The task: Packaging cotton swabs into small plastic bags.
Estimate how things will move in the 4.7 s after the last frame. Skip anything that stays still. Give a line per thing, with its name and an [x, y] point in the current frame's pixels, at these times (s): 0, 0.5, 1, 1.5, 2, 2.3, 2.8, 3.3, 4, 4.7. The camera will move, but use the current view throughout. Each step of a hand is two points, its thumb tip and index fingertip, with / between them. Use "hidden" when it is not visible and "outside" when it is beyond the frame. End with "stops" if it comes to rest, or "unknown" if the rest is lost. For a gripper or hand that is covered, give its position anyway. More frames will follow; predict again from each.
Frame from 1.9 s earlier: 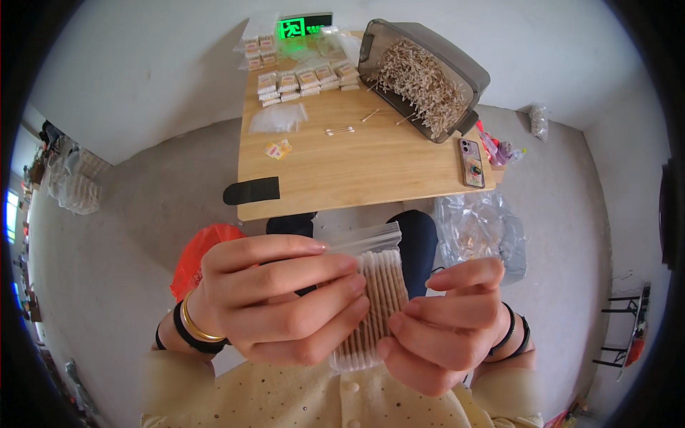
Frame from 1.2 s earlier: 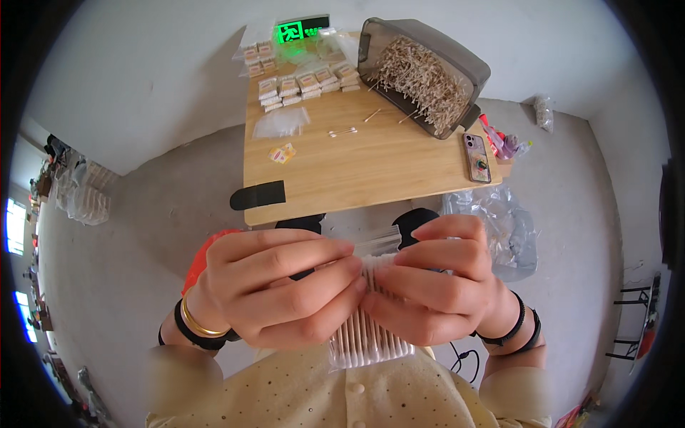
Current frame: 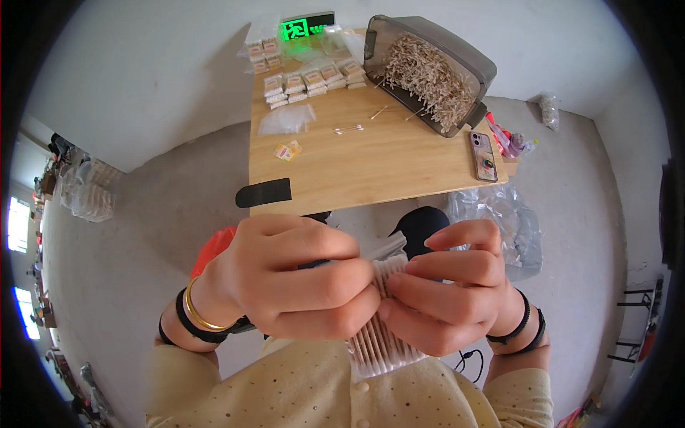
clear zip bag of cotton swabs: [377, 308] [384, 316] [384, 310] [382, 270] [367, 253] [373, 255] [373, 250] [364, 239] [358, 223] [350, 247]
left hand: [354, 277]/[365, 290] [365, 285]/[367, 289] [362, 281]/[367, 284] [372, 283]/[368, 252] [354, 266]/[357, 237] [362, 272]/[355, 237] [368, 269]/[360, 229] [353, 247]/[344, 217] [350, 243]/[341, 211] [354, 271]/[339, 233]
right hand: [398, 298]/[388, 311] [399, 290]/[393, 315] [394, 297]/[394, 293] [374, 267]/[375, 242] [372, 270]/[379, 234] [379, 271]/[386, 245] [373, 281]/[385, 242] [365, 264]/[379, 234] [370, 247]/[373, 212] [375, 260]/[369, 234]

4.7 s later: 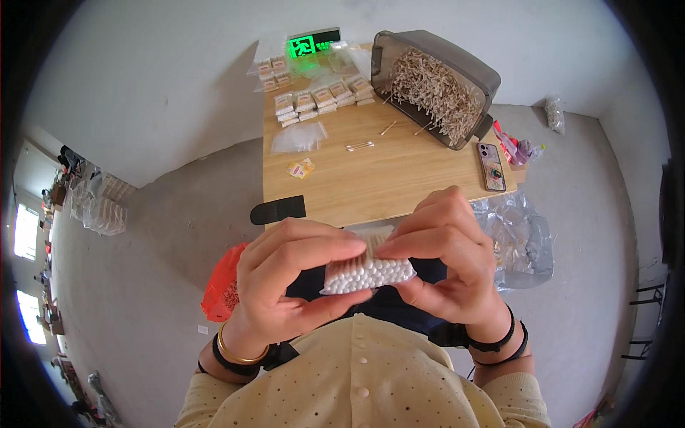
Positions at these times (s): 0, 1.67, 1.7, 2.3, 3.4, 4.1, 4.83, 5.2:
clear zip bag of cotton swabs: [368, 263] [324, 196] [326, 193] [347, 266] [364, 283] [361, 283] [355, 296] [350, 299]
left hand: [372, 285]/[359, 251] [307, 203]/[305, 182] [303, 204]/[300, 178] [341, 267]/[324, 258] [352, 297]/[336, 271] [345, 297]/[332, 272] [355, 309]/[343, 287] [362, 323]/[339, 301]
right hand: [391, 275]/[386, 251] [373, 179]/[364, 195] [374, 180]/[367, 194] [355, 286]/[347, 244] [374, 294]/[369, 266] [375, 293]/[367, 267] [368, 305]/[360, 284] [364, 330]/[359, 302]

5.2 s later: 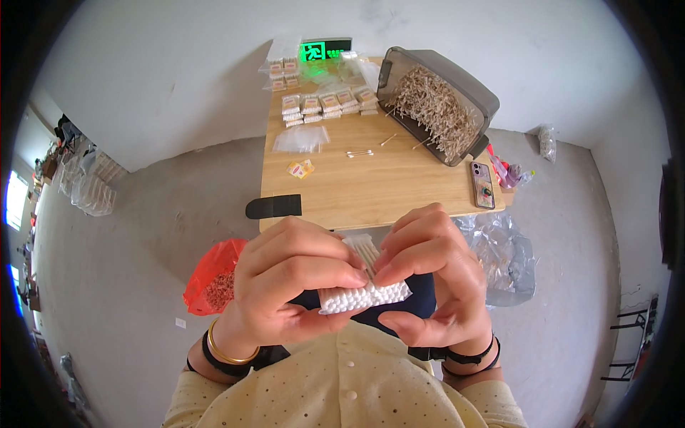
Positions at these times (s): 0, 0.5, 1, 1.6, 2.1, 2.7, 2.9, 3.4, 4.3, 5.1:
clear zip bag of cotton swabs: [364, 278] [354, 270] [331, 261] [341, 271] [356, 291] [370, 304] [374, 302] [376, 292] [377, 278] [377, 277]
left hand: [371, 305]/[356, 278] [359, 288]/[358, 283] [344, 301]/[351, 309] [349, 289]/[340, 288] [354, 305]/[355, 278] [364, 315]/[370, 291] [368, 317]/[371, 291] [372, 317]/[366, 285] [374, 299]/[365, 263] [379, 294]/[375, 266]
right hand: [374, 310]/[377, 277] [379, 302]/[378, 282] [371, 297]/[377, 288] [371, 305]/[357, 279] [380, 300]/[375, 279] [388, 309]/[386, 294] [393, 304]/[391, 290] [388, 297]/[390, 275] [391, 292]/[394, 269] [388, 281]/[393, 253]

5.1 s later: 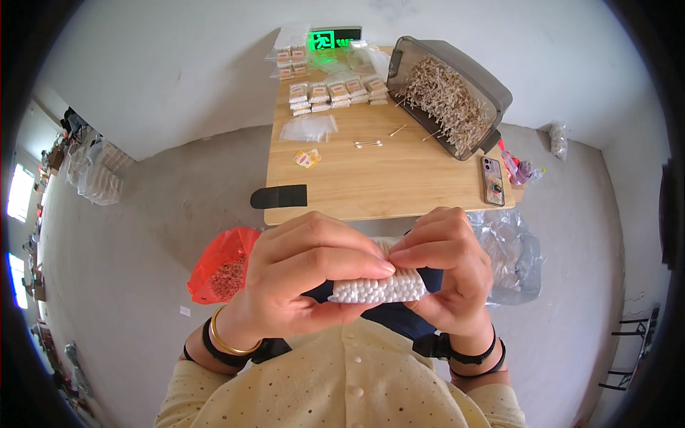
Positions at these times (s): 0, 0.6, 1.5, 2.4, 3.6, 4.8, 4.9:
clear zip bag of cotton swabs: [379, 278] [383, 271] [389, 287] [381, 286] [354, 183] [410, 177] [407, 180]
left hand: [380, 296]/[377, 267] [360, 261]/[362, 261] [367, 288]/[372, 292] [377, 267]/[378, 255] [372, 196]/[368, 181] [344, 207]/[353, 213] [340, 209]/[348, 212]
right hand: [391, 282]/[397, 254] [391, 293]/[402, 279] [388, 290]/[387, 301] [389, 279]/[386, 264] [385, 215]/[401, 171] [414, 165]/[419, 175] [408, 167]/[414, 174]

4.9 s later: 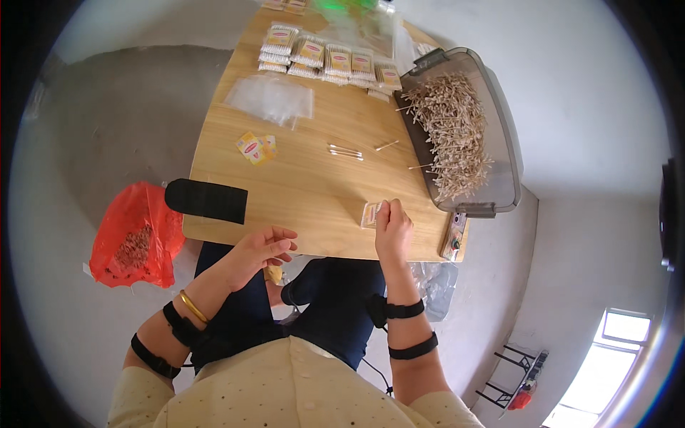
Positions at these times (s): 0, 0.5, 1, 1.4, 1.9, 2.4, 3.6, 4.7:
clear zip bag of cotton swabs: [376, 215] [376, 211] [356, 261] [379, 405] outside outside outside outside
left hand: [287, 239]/[293, 235] [285, 246]/[290, 233] [341, 287]/[324, 215] [352, 427]/outside outside outside outside outside
right hand: [383, 201]/[386, 210] [385, 199]/[386, 209] [389, 277]/[379, 271] [344, 367]/[348, 354] [347, 411]/[356, 411] outside outside outside

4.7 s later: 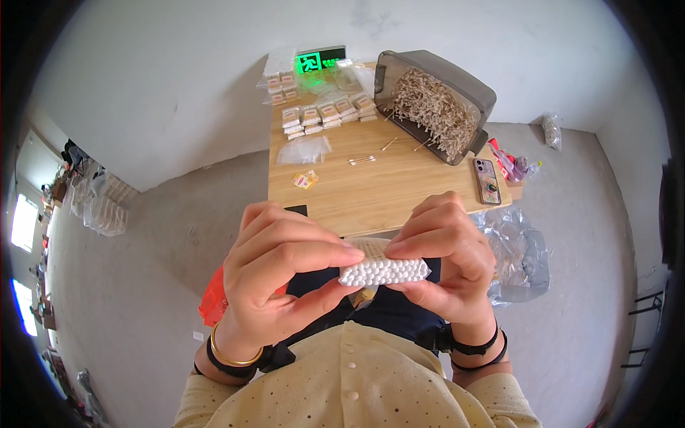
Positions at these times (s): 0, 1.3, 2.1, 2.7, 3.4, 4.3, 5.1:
right hand: [386, 281]/[390, 251] [382, 282]/[381, 253] [390, 278]/[394, 255] [374, 290]/[384, 250] [371, 287]/[378, 256] [377, 289]/[381, 259] [379, 286]/[381, 257]

